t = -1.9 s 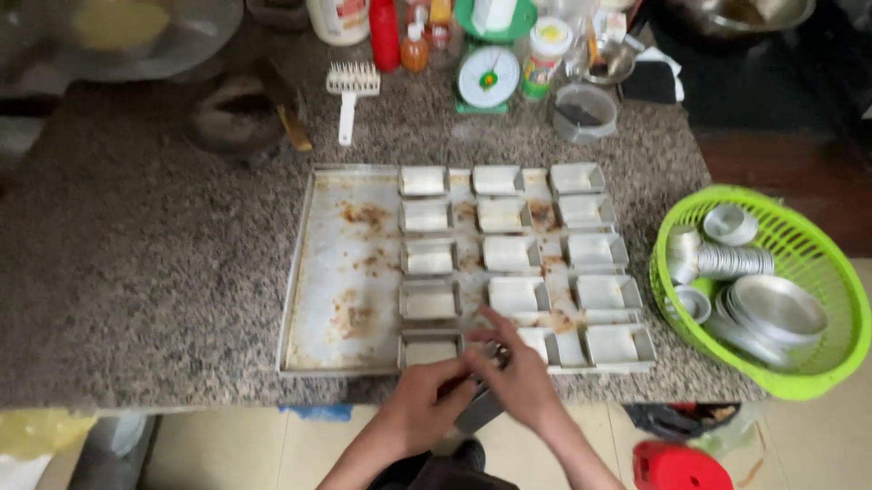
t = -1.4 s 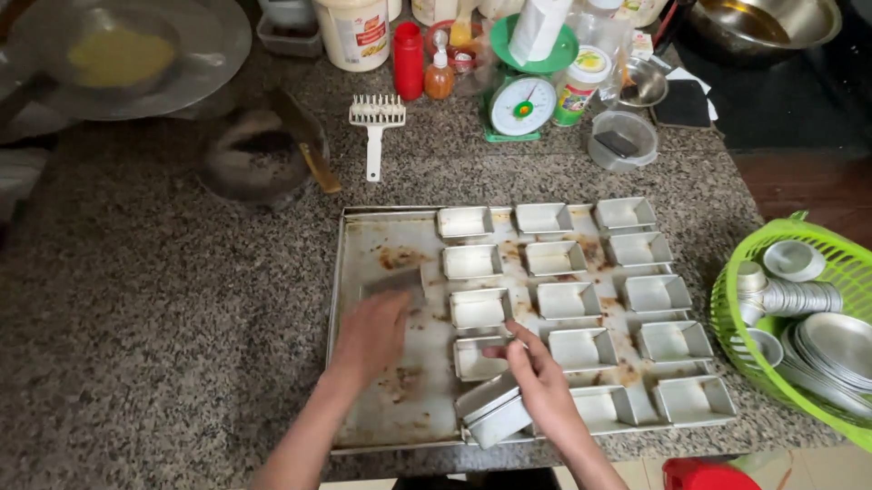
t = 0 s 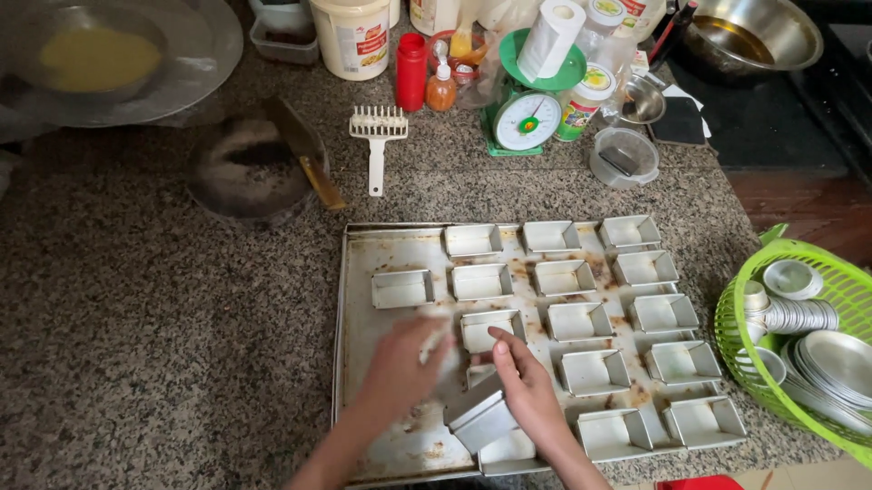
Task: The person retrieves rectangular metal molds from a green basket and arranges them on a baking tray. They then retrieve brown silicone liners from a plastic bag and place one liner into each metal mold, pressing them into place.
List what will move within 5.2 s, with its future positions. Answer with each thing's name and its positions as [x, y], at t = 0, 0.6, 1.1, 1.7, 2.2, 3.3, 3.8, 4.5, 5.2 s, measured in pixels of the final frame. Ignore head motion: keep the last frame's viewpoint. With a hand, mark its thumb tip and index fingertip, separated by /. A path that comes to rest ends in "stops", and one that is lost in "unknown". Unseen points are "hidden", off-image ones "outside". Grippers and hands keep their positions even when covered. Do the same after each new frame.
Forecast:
rectangular metal mold: [431, 335] [402, 336] [407, 334] [408, 340] [408, 340] hidden hidden hidden hidden
rectangular metal mold: [482, 416] [481, 422] [490, 435] [453, 394] [413, 395] hidden hidden hidden hidden
left hand: [450, 338]/[452, 320] [396, 374]/[420, 353] [398, 372]/[417, 359] [461, 433]/[464, 438] [414, 429]/[424, 415] outside outside unknown
right hand: [499, 343]/[487, 332] [512, 341]/[481, 345] [519, 355]/[482, 371] [488, 369]/[469, 331] [546, 364]/[515, 345] outside unknown

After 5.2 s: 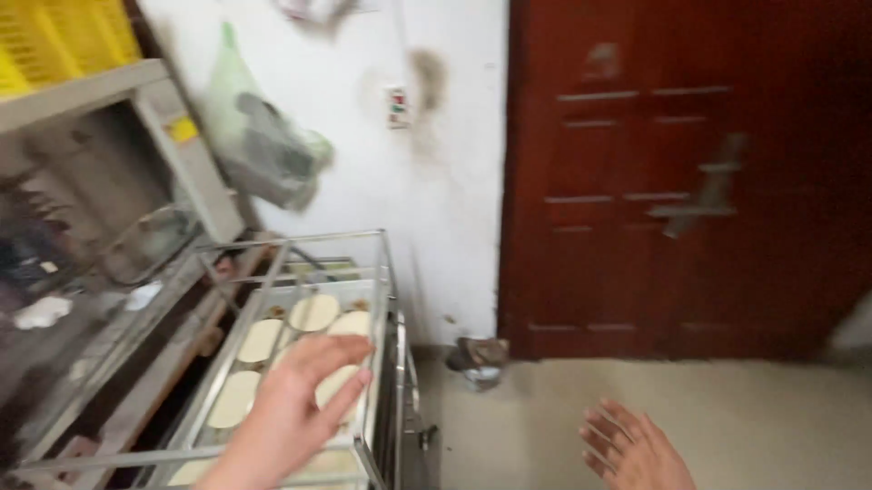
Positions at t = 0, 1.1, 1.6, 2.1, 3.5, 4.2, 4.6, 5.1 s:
stack of brown liners: hidden [272, 93] [284, 96] [371, 147] [331, 148] [328, 157] stops
stack of brown liners: hidden hidden hidden hidden hidden [271, 114] [261, 113] [270, 69]
left hand: [368, 377]/[375, 354] [294, 107]/[275, 105] [288, 99]/[286, 107] [378, 144]/[377, 144] [284, 98]/[283, 107] [276, 118]/[268, 114] [258, 108]/[254, 104] [269, 58]/[249, 49]

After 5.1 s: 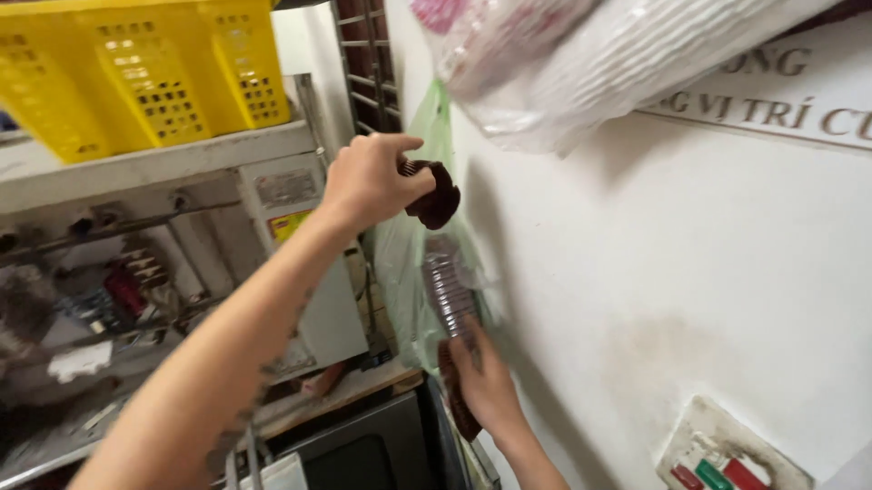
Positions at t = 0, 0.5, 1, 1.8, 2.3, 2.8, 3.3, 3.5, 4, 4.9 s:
stack of brown liners: [458, 395] outside hidden hidden hidden hidden hidden hidden hidden hidden
stack of brown liners: [431, 193] outside hidden hidden hidden hidden hidden hidden hidden hidden
left hand: [427, 176]/[419, 142] outside unknown
right hand: [456, 341]/[463, 318] [387, 455]/[316, 481] unknown

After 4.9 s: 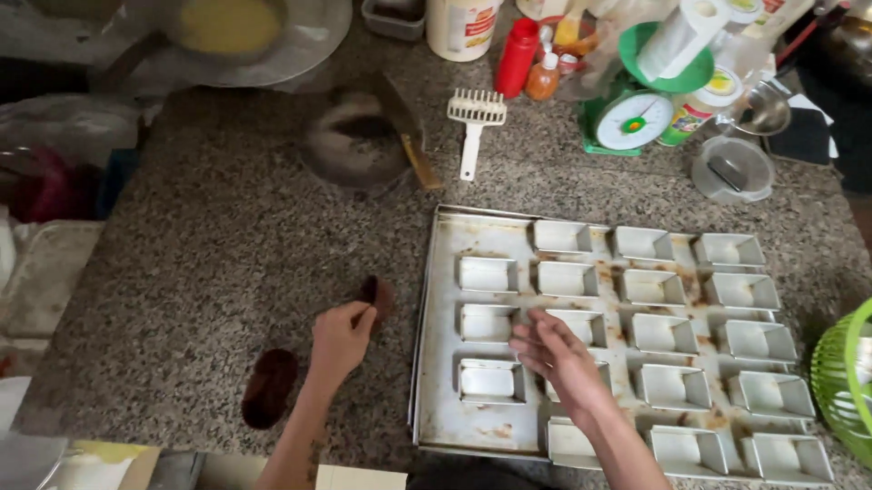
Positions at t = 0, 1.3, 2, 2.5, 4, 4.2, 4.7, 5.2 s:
stack of brown liners: [371, 302] [375, 328] stops
single brown liner: hidden [453, 280] [503, 265] [494, 270] stops
left hand: [374, 310]/[375, 317] [458, 300]/[462, 308] [475, 276]/[484, 267] [466, 280]/[472, 276] [462, 274]/[452, 287] [465, 273]/[455, 285] [472, 270]/[457, 284] [473, 273]/[457, 285]
right hand: [541, 325]/[528, 314] [532, 297]/[511, 302] [546, 261]/[530, 261] [534, 286]/[530, 296] [523, 291]/[520, 290] [530, 296]/[517, 288] [521, 294]/[523, 291] [526, 294]/[516, 291]

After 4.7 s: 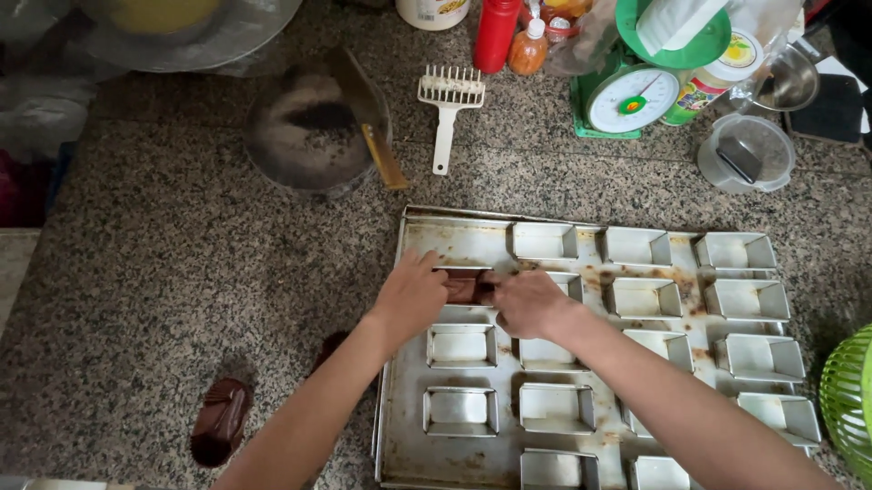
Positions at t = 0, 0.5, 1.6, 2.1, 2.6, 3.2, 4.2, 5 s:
stack of brown liners: [331, 348] [331, 348] [331, 348] [331, 348] [331, 348] [331, 348] [327, 360] [323, 375]
left hand: [439, 288]/[424, 303] [441, 291]/[424, 305] [445, 301]/[446, 294] [438, 301]/[428, 310] [439, 300]/[427, 311] [333, 355]/[333, 343] [339, 371]/[329, 378] [461, 376]/[470, 355]
right hand: [494, 315]/[497, 308] [500, 315]/[490, 308] [496, 317]/[485, 307] [495, 320]/[486, 303] [495, 293]/[472, 278] [527, 306]/[510, 300] [455, 353]/[439, 344] [535, 349]/[518, 337]

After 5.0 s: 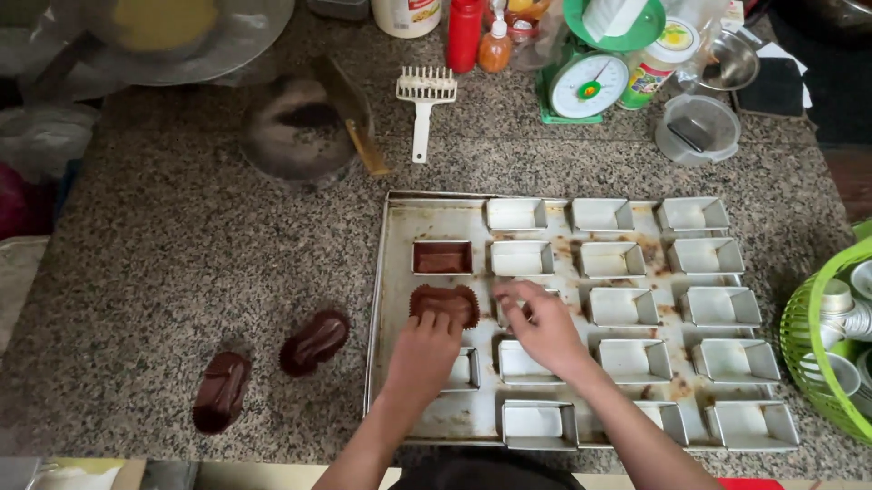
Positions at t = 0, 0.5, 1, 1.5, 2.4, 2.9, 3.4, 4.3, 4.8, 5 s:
left hand: [444, 339]/[452, 319] [408, 333]/[417, 331] [412, 327]/[410, 330] [423, 322]/[414, 332] [421, 323]/[415, 330] [420, 322]/[417, 330] [418, 325]/[416, 327] [418, 328]/[416, 328] [409, 318]/[429, 310] [332, 321]/[347, 295]
right hand: [507, 301]/[492, 293] [498, 321]/[489, 329] [495, 334]/[490, 329] [488, 330]/[489, 329] [484, 337]/[490, 334] [483, 338]/[488, 333] [487, 328]/[461, 299] [471, 308]/[452, 297] [498, 297]/[475, 290] [507, 302]/[486, 292]

